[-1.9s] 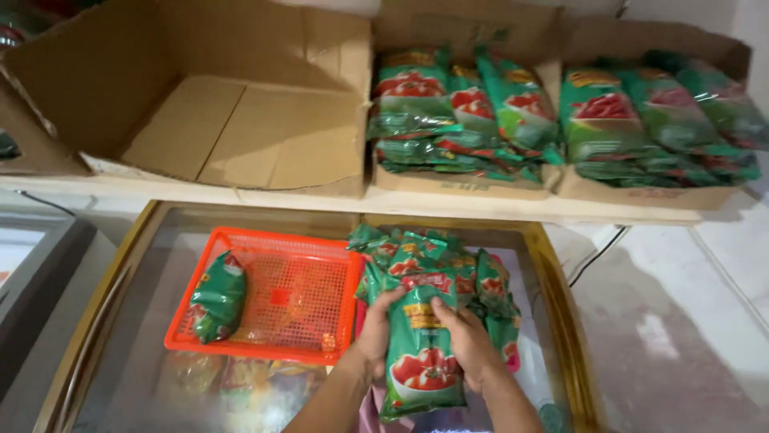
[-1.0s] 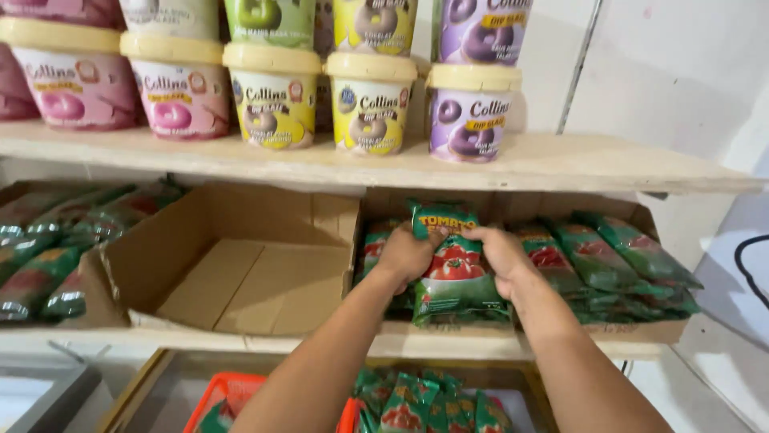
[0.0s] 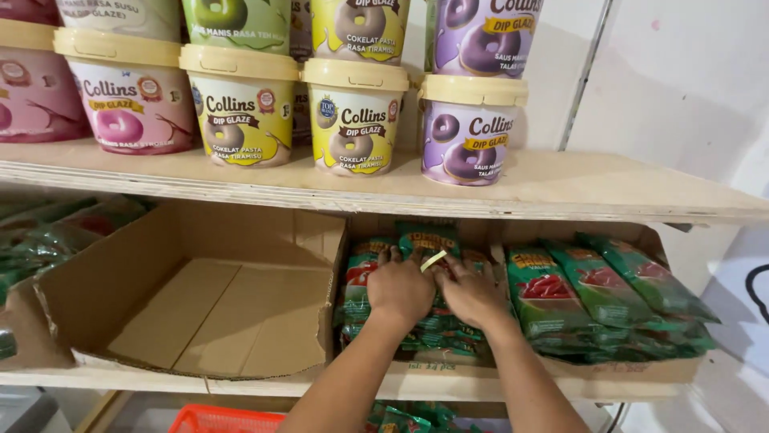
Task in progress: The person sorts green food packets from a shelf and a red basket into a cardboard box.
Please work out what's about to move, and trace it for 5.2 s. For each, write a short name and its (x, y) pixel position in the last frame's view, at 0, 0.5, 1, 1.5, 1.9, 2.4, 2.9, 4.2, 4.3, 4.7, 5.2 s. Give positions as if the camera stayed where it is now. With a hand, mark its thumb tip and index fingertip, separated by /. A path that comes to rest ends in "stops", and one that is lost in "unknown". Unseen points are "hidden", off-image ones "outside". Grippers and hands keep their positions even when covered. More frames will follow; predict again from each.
pale yellow label strip: (433, 260) (428, 279) (353, 391) hidden hidden hidden outside outside outside outside outside
left hand: (431, 270)/(413, 251) (421, 283)/(404, 255) (351, 394)/(347, 381) outside outside outside outside outside outside outside outside
right hand: (435, 271)/(448, 249) (448, 263)/(460, 242) (365, 391)/(372, 358) outside outside outside outside outside outside outside outside

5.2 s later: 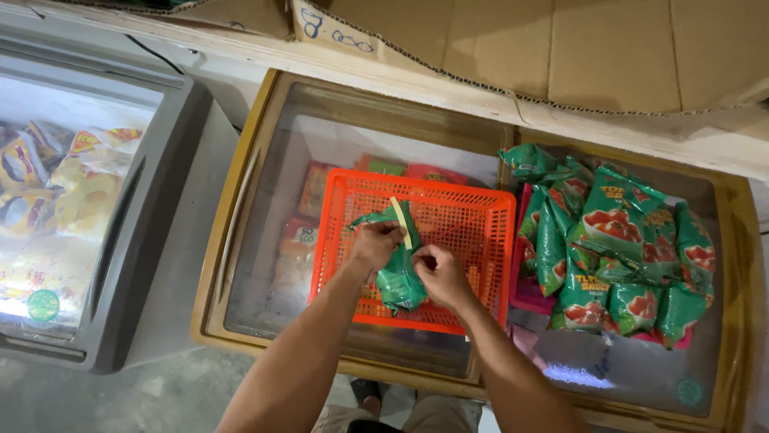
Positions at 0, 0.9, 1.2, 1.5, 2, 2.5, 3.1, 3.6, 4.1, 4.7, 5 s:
green tomato sauce packet: (396, 259) (395, 261) (398, 260) (398, 260) (395, 266) (398, 268) (391, 268) (392, 264) (414, 248) (568, 304) (615, 314)
pale yellow label strip: (401, 223) (395, 226) (395, 226) (385, 227) (387, 234) (388, 233) (380, 229) (338, 232) (349, 263) stops
left hand: (403, 232)/(402, 230) (396, 233)/(398, 229) (396, 234)/(398, 230) (394, 232)/(400, 231) (401, 251)/(405, 249) (401, 244)/(403, 246) (391, 236)/(393, 242) (363, 240)/(358, 242) (420, 247)/(405, 233) (515, 244)/(550, 252) (582, 264)/(562, 259)
right hand: (416, 261)/(415, 261) (417, 254)/(415, 255) (425, 251)/(421, 252) (430, 255)/(424, 253) (420, 252)/(410, 248) (413, 245)/(408, 245) (406, 259)/(414, 261) (414, 247)/(418, 252) (411, 257)/(417, 245) (559, 281)/(526, 275) (600, 298)/(582, 302)

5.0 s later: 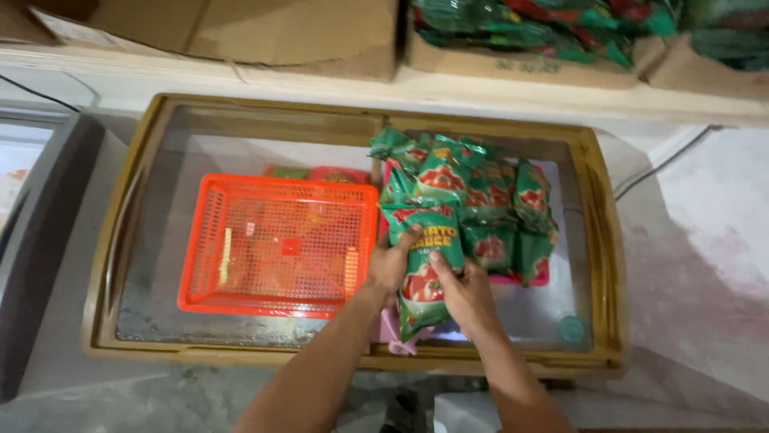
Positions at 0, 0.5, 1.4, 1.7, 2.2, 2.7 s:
green tomato sauce packet: (425, 265) (510, 208) outside outside outside outside
left hand: (416, 228)/(416, 229) (509, 176)/(495, 157) outside outside outside (483, 201)/(494, 182)
right hand: (435, 256)/(431, 265) (530, 218)/(519, 200) outside outside outside (570, 132)/(627, 77)

